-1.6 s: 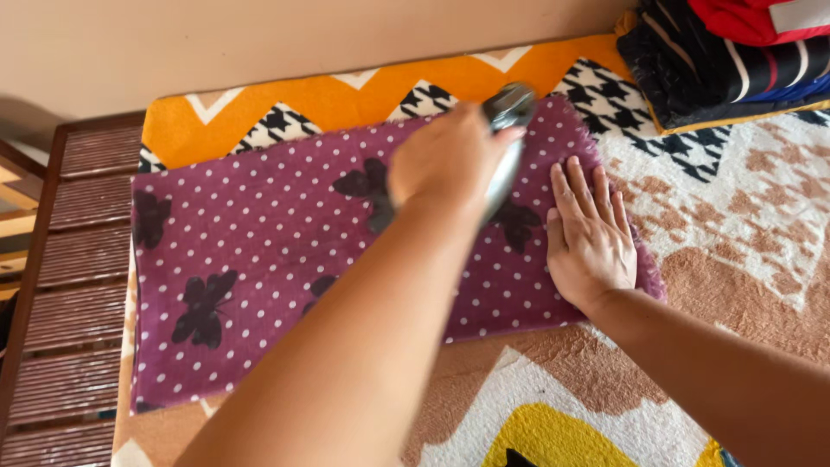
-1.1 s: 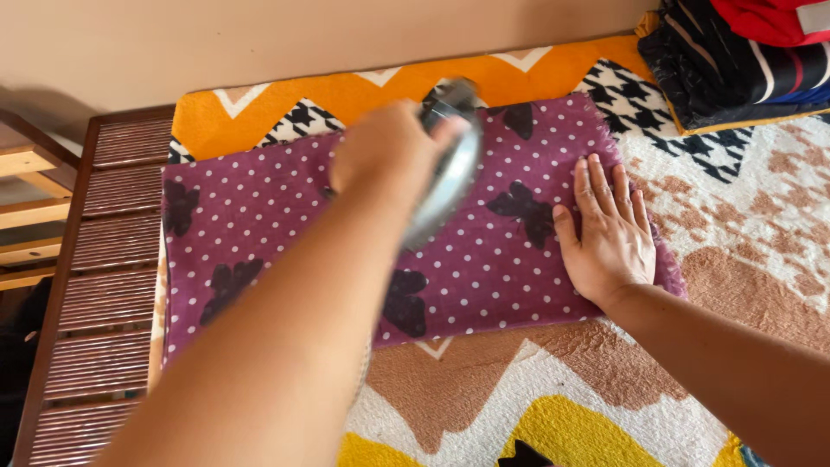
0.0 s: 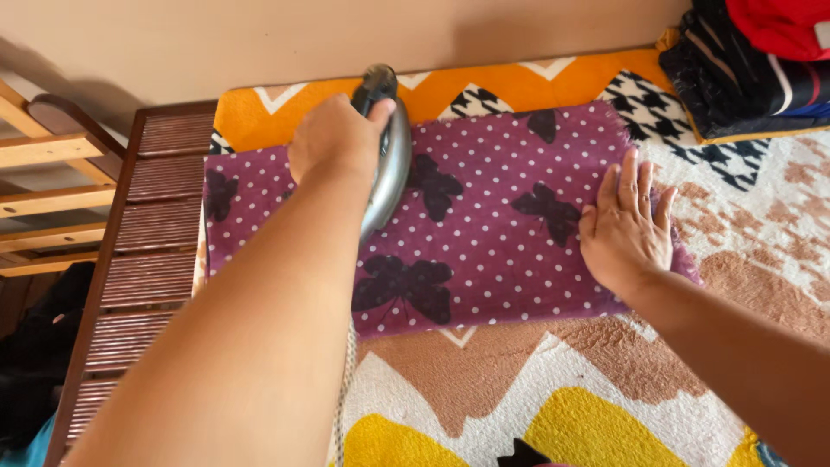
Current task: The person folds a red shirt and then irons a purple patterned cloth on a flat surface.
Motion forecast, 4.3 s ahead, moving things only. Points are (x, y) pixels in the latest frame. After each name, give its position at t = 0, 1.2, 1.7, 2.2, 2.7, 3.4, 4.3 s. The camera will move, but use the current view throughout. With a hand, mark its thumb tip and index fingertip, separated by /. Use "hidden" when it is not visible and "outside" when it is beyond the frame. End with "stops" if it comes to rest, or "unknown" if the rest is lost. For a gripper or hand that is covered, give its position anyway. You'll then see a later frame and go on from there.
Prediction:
silver and black clothes iron: (372, 158) (324, 295) (352, 314) (205, 322) (369, 190) (375, 149) (290, 213)
left hand: (395, 108)/(356, 127) (343, 256)/(299, 275) (362, 282)/(328, 293) (206, 257)/(180, 288) (391, 156)/(351, 165) (396, 116)/(358, 136) (298, 165)/(261, 190)
right hand: (588, 204)/(612, 155) (515, 252)/(520, 200) (456, 262)/(460, 212) (438, 281)/(442, 226) (437, 279)/(443, 222) stops

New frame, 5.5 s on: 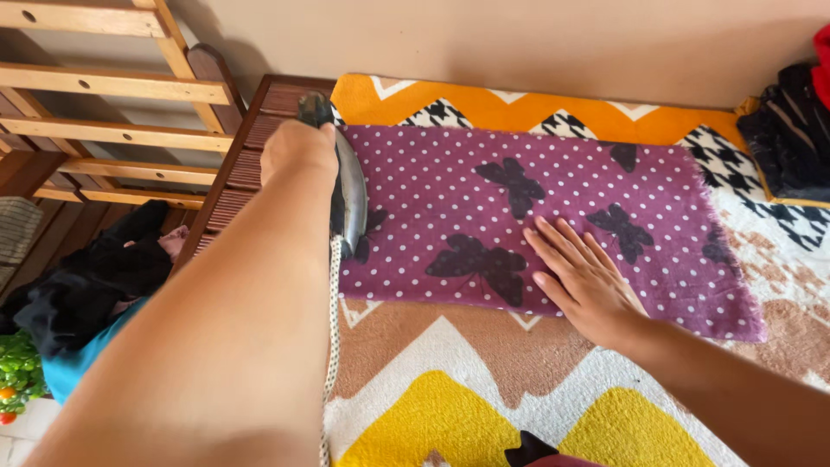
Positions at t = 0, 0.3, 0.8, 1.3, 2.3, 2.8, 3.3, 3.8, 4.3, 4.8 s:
silver and black clothes iron: (335, 179) (346, 283) (484, 257) (363, 244) (440, 211) (572, 183) (664, 258) (694, 167) (664, 147) (719, 309)
left hand: (331, 125)/(309, 146) (347, 220)/(308, 241) (506, 221)/(477, 232) (383, 196)/(347, 224) (472, 163)/(428, 178) (616, 166)/(559, 148) (709, 236)/(641, 231) (755, 141)/(686, 140) (722, 115)/(667, 102) (792, 307)/(707, 290)
right hand: (536, 276)/(533, 227) (593, 305)/(586, 258) (673, 302)/(681, 260) (672, 303)/(682, 259) (680, 298)/(708, 253) (695, 297)/(732, 248) (731, 292)/(778, 243) (742, 299)/(768, 249) (746, 298)/(763, 255) (808, 236)/(762, 245)

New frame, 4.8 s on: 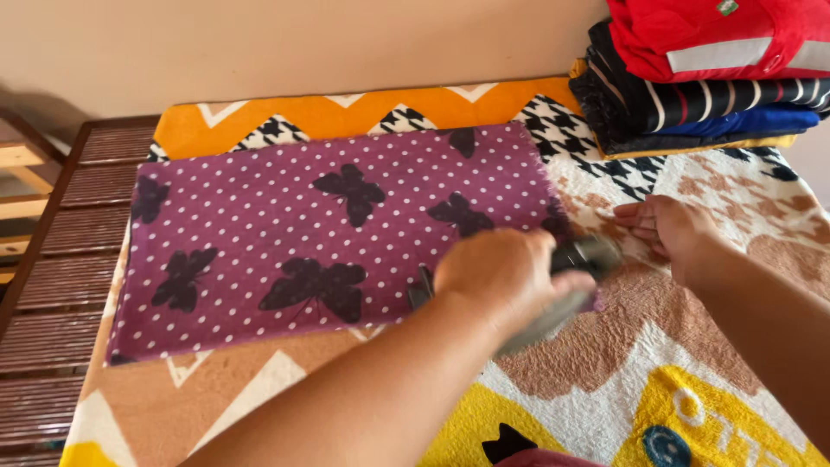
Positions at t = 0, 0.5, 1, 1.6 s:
silver and black clothes iron: (534, 296) (453, 297) (422, 236) (361, 146)
left hand: (586, 284)/(528, 276) (486, 262)/(442, 262) (437, 199)/(407, 214) (367, 127)/(357, 132)
right hand: (646, 198)/(613, 213) (546, 256)/(567, 217) (551, 260)/(575, 216) (440, 245)/(454, 203)

